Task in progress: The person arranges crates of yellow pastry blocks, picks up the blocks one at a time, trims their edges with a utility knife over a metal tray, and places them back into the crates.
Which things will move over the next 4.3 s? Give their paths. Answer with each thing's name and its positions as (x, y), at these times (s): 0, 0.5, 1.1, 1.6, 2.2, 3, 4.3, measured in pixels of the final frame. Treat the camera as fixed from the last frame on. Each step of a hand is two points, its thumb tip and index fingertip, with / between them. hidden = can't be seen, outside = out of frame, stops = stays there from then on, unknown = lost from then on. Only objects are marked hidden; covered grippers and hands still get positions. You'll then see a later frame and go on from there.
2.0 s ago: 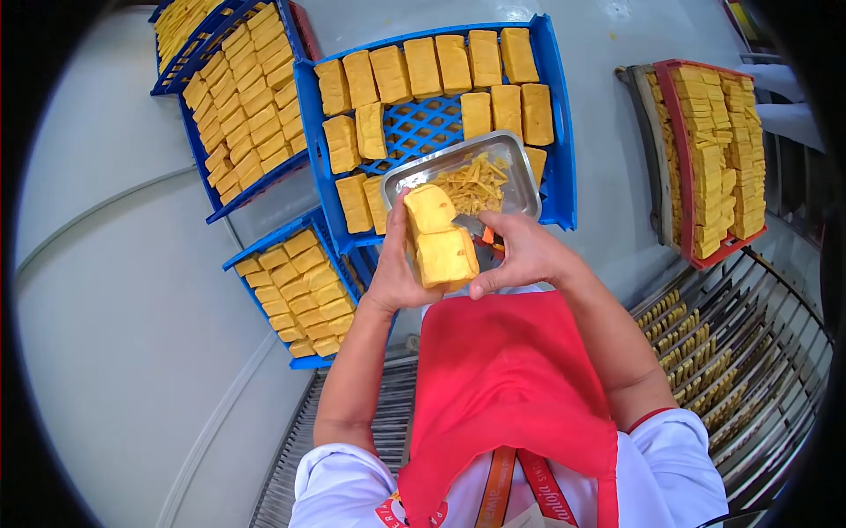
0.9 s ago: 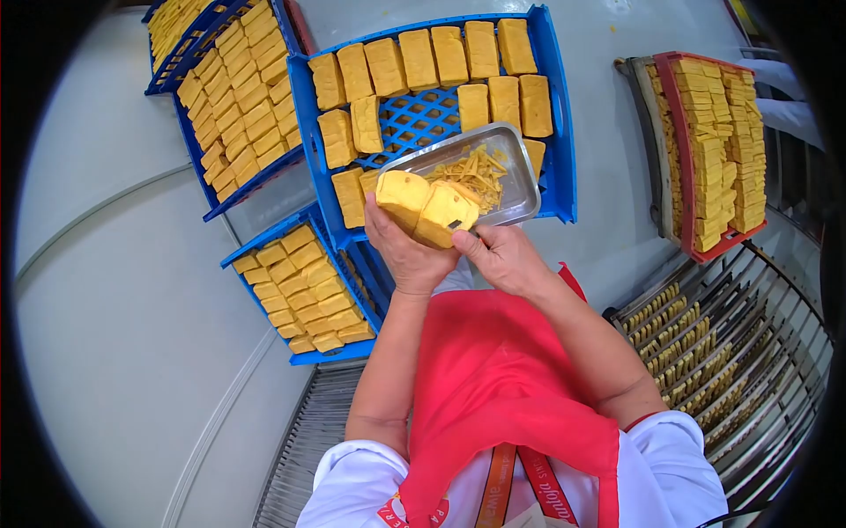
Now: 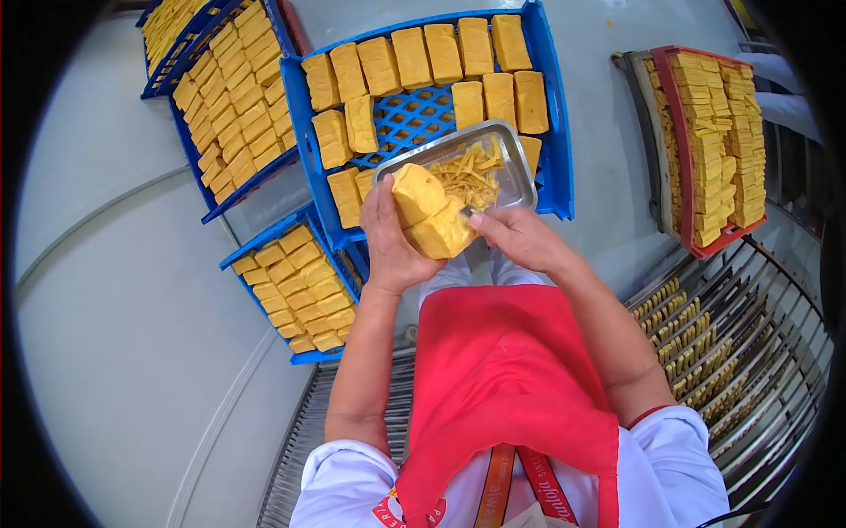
orange utility knife: (492, 222) (490, 228) (502, 204) (494, 220) (493, 224) (498, 221) (499, 230)
pair of yellow pastry blocks: (430, 213) (426, 210) (456, 239) (458, 240) (450, 240) (425, 229) (432, 200)
left hand: (446, 244)/(394, 177) (450, 234)/(413, 184) (468, 279)/(426, 185) (468, 281)/(434, 185) (450, 265)/(447, 202) (395, 202)/(436, 204) (428, 187)/(454, 192)
right hand: (469, 223)/(483, 239) (453, 246)/(495, 245) (485, 191)/(495, 208) (468, 218)/(502, 240) (461, 232)/(493, 243) (483, 216)/(495, 223) (443, 230)/(482, 233)

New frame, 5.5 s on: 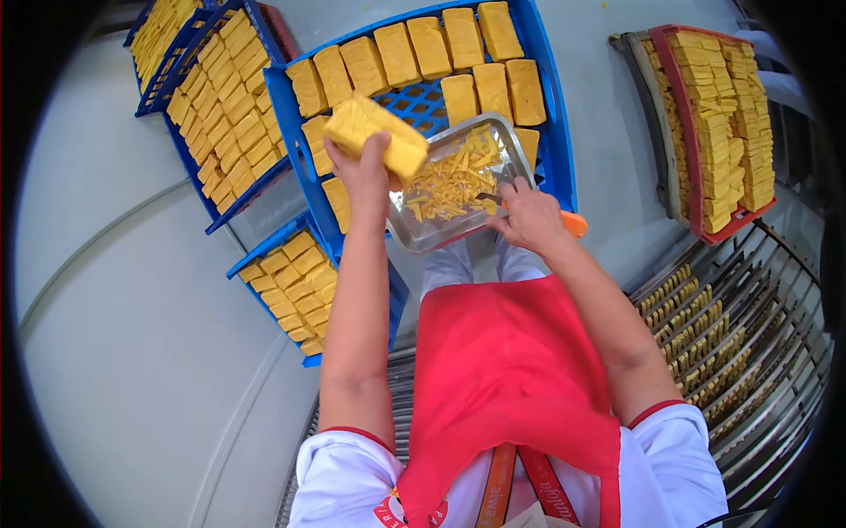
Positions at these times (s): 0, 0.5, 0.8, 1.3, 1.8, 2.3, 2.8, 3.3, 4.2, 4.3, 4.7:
orange utility knife: (531, 211) (545, 221) (547, 226) (546, 233) (511, 228) (377, 363) (486, 324) (434, 442) (300, 459) (308, 455) (328, 458)
metal tray with trimmings: (459, 182) (474, 203) (475, 206) (470, 207) (445, 205) (395, 212) stops
pair of yellow pastry blocks: (375, 139) (414, 114) (372, 131) stops
pair of yellow pastry blocks: (476, 96) (476, 96) (476, 96) (480, 98) (426, 130) (290, 334) (238, 359) (266, 477) (257, 484) (261, 471) (274, 484)
left hand: (381, 132)/(338, 125) (427, 124)/(374, 99) (461, 100)/(408, 66) (506, 110)/(433, 79) (439, 142)/(368, 98) (321, 378)/(290, 268) (271, 386)/(174, 275) (315, 473)/(177, 390) (290, 482)/(188, 406) (294, 468)/(193, 395) (306, 500)/(227, 388)
right hand: (491, 214)/(506, 198) (544, 223)/(549, 223) (543, 228)/(548, 227) (541, 236)/(543, 231) (504, 232)/(511, 223) (323, 391)/(316, 305) (511, 266)/(490, 270) (401, 439)/(420, 433) (281, 478)/(333, 439) (283, 475)/(342, 436) (285, 445)/(330, 386)

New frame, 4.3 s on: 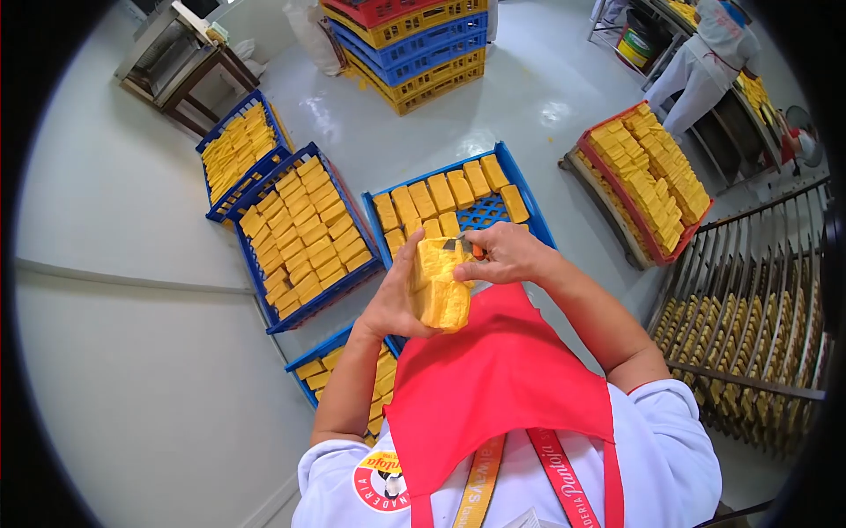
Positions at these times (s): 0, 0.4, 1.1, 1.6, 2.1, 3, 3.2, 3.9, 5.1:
orange utility knife: (477, 249) (486, 248) (502, 245) (493, 247) (472, 251) (459, 265) (480, 258) (471, 276) (465, 261)
pair of yellow pastry blocks: (442, 282) (451, 276) (435, 267) (435, 269) (434, 266) (431, 277) (429, 269) (424, 257) (407, 249)
left hand: (442, 331)/(420, 230) (459, 330)/(435, 235) (439, 316)/(405, 222) (437, 313)/(408, 222) (436, 302)/(407, 225) (431, 302)/(420, 243) (431, 301)/(399, 234) (428, 290)/(393, 221) (421, 275)/(383, 217)
right hand: (456, 280)/(486, 259) (456, 271)/(464, 279) (466, 246)/(463, 241) (455, 238)/(472, 251) (445, 243)/(468, 265) (435, 260)/(449, 279) (458, 250)/(472, 270) (444, 273)/(467, 296) (443, 258)/(469, 276)

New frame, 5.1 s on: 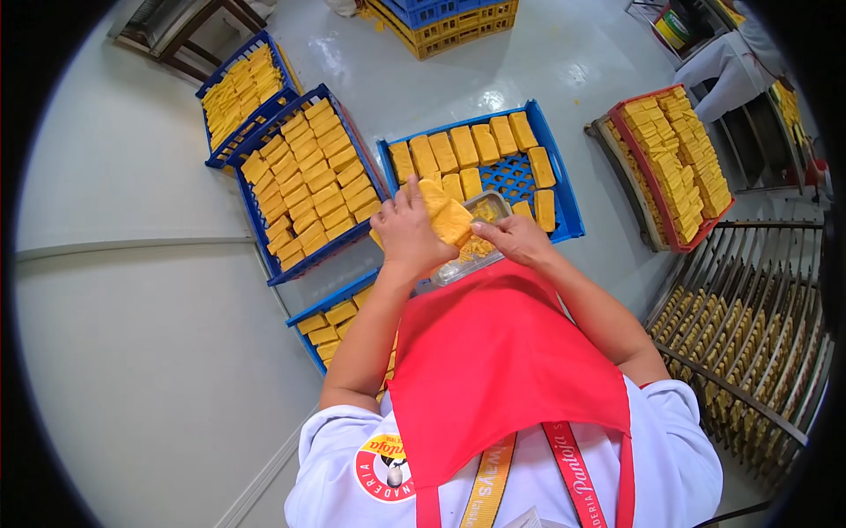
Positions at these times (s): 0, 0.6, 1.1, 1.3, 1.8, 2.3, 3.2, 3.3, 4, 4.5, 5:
orange utility knife: (498, 234) (496, 227) (505, 227) (510, 232) (514, 230) (503, 232) (504, 228) (504, 226) (532, 246) (581, 279) (595, 264)
pair of yellow pastry blocks: (435, 215) (443, 238) (452, 244) (444, 235) (435, 228) (429, 221) (424, 229) (423, 230) (436, 215) (520, 164) (504, 180)
left hand: (449, 245)/(410, 177) (423, 207)/(458, 218) (436, 211)/(473, 228) (424, 204)/(462, 218) (406, 201)/(443, 203) (394, 208)/(433, 200) (388, 224)/(424, 204) (387, 224)/(423, 206) (439, 206)/(413, 209) (533, 161)/(496, 153) (543, 170)/(524, 139)
right hand: (475, 229)/(499, 250) (469, 233)/(482, 232) (461, 262)/(487, 237) (463, 259)/(494, 239) (473, 233)/(492, 227) (471, 226)/(487, 234) (467, 232)/(488, 230) (471, 234)/(492, 228) (511, 233)/(519, 245) (573, 255)/(571, 267) (585, 242)/(583, 255)

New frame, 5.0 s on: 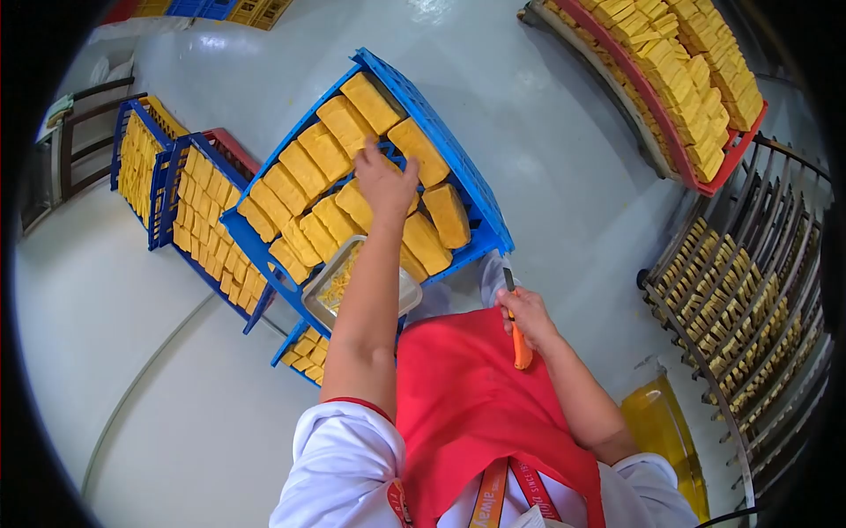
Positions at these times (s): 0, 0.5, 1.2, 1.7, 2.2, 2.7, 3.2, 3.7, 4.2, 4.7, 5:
orange utility knife: (517, 325) (511, 329) (302, 472) (274, 458) (280, 454) (259, 446) (300, 445) (301, 437) (308, 434) (300, 436) (288, 436)
yellow pastry block: (419, 150) (383, 185) (258, 407) (245, 415) (255, 406) (243, 385) (247, 375) (231, 402) (228, 421) (239, 404) (237, 412)
left hand: (417, 161)/(362, 132) (368, 192)/(391, 148) (221, 388)/(240, 396) (216, 401)/(226, 407) (226, 394)/(238, 396) (224, 384)/(234, 370) (229, 385)/(235, 360) (223, 410)/(208, 392) (236, 414)/(204, 427) (222, 412)/(215, 389) (250, 414)/(214, 416)
right hand: (499, 290)/(500, 305) (498, 294)/(492, 309) (269, 469)/(289, 454) (250, 460)/(275, 445) (258, 456)/(284, 444) (255, 462)/(278, 435) (266, 448)/(296, 425) (263, 432)/(282, 415) (260, 429)/(291, 407) (258, 431)/(288, 416) (259, 436)/(293, 424)

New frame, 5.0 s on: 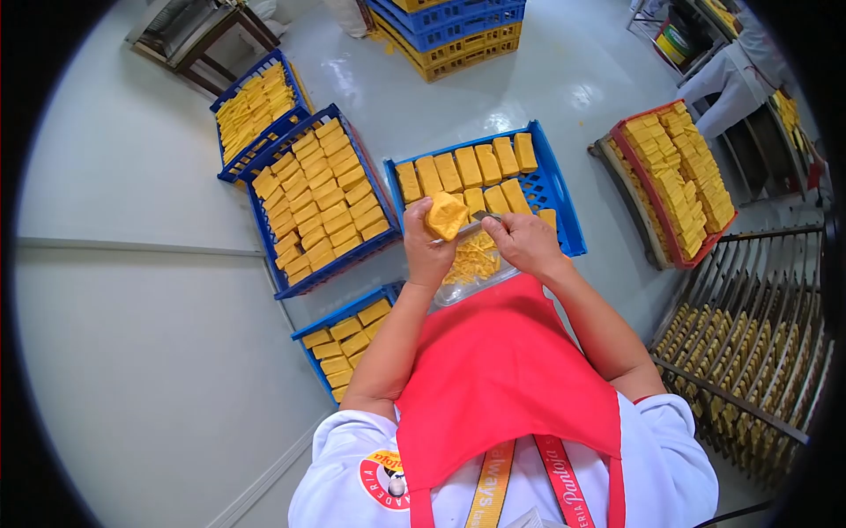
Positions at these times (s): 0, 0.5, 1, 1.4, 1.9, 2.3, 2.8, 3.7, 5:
orange utility knife: (510, 232) (509, 236) (510, 255) (514, 240) (554, 281) (554, 308) (549, 312) (537, 321) (484, 217)
yellow pastry block: (446, 216) (458, 228) (461, 229) (435, 244) (492, 226) (537, 193) stops
pair of yellow pastry blocks: (419, 178) (419, 178) (419, 178) (419, 178) (419, 178) (419, 178) (419, 174) (419, 177) (445, 256)
left hand: (456, 225)/(429, 202) (467, 236)/(447, 213) (463, 238)/(449, 215) (413, 227)/(434, 223) (471, 207)/(484, 205) (536, 183)/(524, 179) (434, 175)/(407, 167) (441, 181)/(399, 171) (449, 294)/(438, 217)
right hand: (486, 223)/(504, 237) (479, 219)/(496, 229) (477, 223)/(488, 257) (490, 242)/(509, 250) (532, 254)/(536, 271) (546, 286)/(540, 297) (545, 294)/(536, 300) (536, 304)/(525, 312) (470, 252)/(473, 231)

